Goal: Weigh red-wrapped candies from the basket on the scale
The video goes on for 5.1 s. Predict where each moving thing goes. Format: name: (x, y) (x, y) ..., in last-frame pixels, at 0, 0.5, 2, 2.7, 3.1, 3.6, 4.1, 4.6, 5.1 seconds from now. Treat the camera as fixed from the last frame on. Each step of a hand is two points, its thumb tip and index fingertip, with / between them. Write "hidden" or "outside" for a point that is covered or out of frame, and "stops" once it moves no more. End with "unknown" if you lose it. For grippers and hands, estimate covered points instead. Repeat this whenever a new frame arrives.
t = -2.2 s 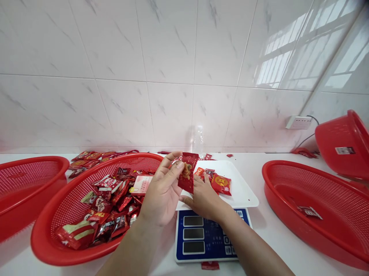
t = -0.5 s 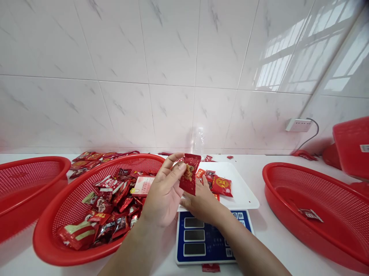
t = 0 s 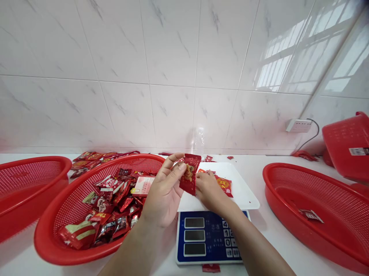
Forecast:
dark red packet with gold picture: (190, 173) (190, 173) (207, 182) (208, 186) (183, 167) (182, 171) (177, 173) (181, 178) (183, 182)
red packet with yellow round emblem: (224, 185) (219, 184) hidden hidden (226, 184) (250, 180) (278, 175) (333, 249) (333, 249)
left hand: (186, 166)/(183, 154) (185, 167)/(183, 155) (214, 189)/(214, 176) (209, 185)/(211, 174) (178, 164)/(175, 152) (175, 170)/(171, 155) (167, 172)/(164, 156) (173, 176)/(170, 159) (172, 181)/(169, 162)
right hand: (192, 187)/(188, 189) (217, 173)/(211, 171) (217, 179)/(217, 191) (223, 180)/(220, 197) (199, 186)/(200, 174) (204, 181)/(204, 179) (272, 170)/(271, 171) (231, 193)/(229, 175) (191, 193)/(189, 181)

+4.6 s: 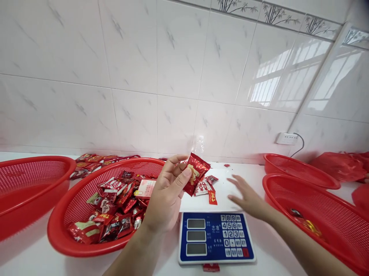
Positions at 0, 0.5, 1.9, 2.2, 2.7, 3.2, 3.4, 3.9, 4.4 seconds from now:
dark red packet with gold picture: (195, 173) (198, 176) (201, 178) (199, 178) (202, 179) (210, 195) (206, 199) (208, 188) (209, 178)
left hand: (191, 170)/(188, 157) (190, 174)/(187, 160) (189, 175)/(187, 162) (188, 176)/(186, 163) (194, 177)/(191, 164) (212, 195)/(215, 188) (203, 198)/(209, 190) (213, 199)/(220, 185) (229, 232)/(235, 214)
right hand: (231, 196)/(229, 179) (194, 195)/(191, 184) (243, 189)/(240, 183) (199, 201)/(190, 194) (217, 198)/(211, 197) (276, 204)/(272, 191) (235, 210)/(228, 197) (204, 200)/(198, 189) (215, 182)/(209, 169)

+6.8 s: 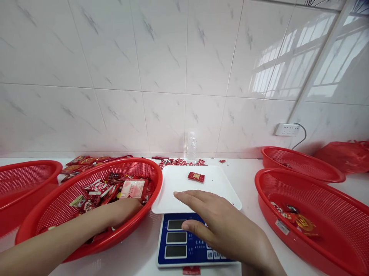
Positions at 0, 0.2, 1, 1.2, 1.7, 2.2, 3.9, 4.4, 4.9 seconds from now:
right hand: (186, 225)/(174, 196) (187, 226)/(175, 196) (210, 206)/(200, 179) (211, 206)/(200, 180) (204, 203)/(192, 194) (206, 193)/(197, 189) (194, 194)/(188, 183) (197, 194)/(190, 183) (191, 194)/(186, 182)

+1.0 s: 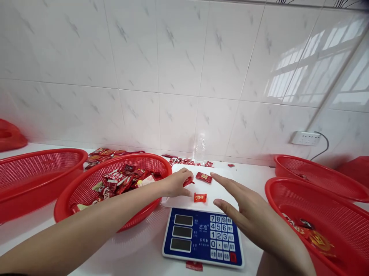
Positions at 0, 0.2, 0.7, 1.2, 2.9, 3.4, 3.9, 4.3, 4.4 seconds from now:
red packet with gold lettering: hidden hidden hidden hidden hidden hidden (164, 166) (189, 179) (191, 178)
left hand: (193, 194)/(193, 182) (192, 183)/(195, 179) (192, 179)/(195, 171) (149, 182)/(151, 179) (144, 200)/(151, 194) (136, 181)/(140, 181) (166, 167)/(168, 162) (192, 170)/(190, 164) (191, 170)/(189, 165)
right hand: (219, 201)/(210, 175) (219, 201)/(210, 176) (213, 198)/(202, 189) (213, 192)/(204, 187) (202, 190)/(197, 180) (205, 191)/(199, 180) (200, 190)/(196, 178) (196, 183)/(191, 168) (198, 181)/(193, 170)

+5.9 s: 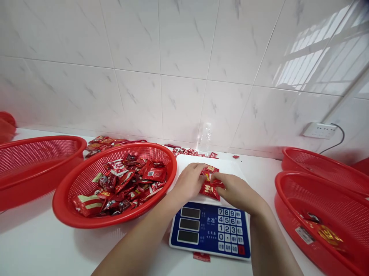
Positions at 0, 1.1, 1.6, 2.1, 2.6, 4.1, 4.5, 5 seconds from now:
red packet with white print: hidden hidden hidden hidden hidden (152, 172) (190, 182) (205, 182)
left hand: (204, 175)/(209, 167) (220, 177)/(219, 165) (208, 165)/(218, 167) (210, 167)/(217, 172) (220, 180)/(221, 185) (153, 179)/(155, 174) (189, 191)/(192, 185) (204, 176)/(204, 186)
right hand: (220, 187)/(212, 186) (219, 178)/(211, 172) (217, 176)/(210, 166) unknown

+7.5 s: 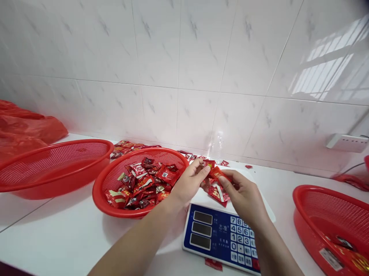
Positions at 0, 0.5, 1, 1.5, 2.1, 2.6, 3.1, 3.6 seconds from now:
small orange-red candy: (236, 186) (236, 186) (236, 186) (236, 186) (236, 186) (236, 186) (239, 186) (245, 199)
red square candy packet: (206, 179) (206, 179) (206, 179) (206, 179) (206, 175) (216, 186) (216, 188) hidden
red packet with white print: (222, 192) (222, 192) (222, 192) (225, 190) (229, 187) (225, 170) (233, 176) (250, 190)
handful of orange-red candies: (212, 169) (213, 173) (182, 158) (233, 199) (277, 200) (275, 202) stops
left hand: (211, 167)/(209, 170) (215, 166)/(216, 173) (178, 145)/(183, 152) (236, 208)/(240, 189) (243, 200)/(233, 177) (232, 176)/(227, 166) (234, 184)/(235, 175) (254, 203)/(249, 190)
right hand: (220, 178)/(215, 174) (213, 182)/(213, 178) (226, 186)/(224, 182) (237, 189)/(225, 182) (286, 191)/(280, 192) (283, 192)/(275, 191) stops

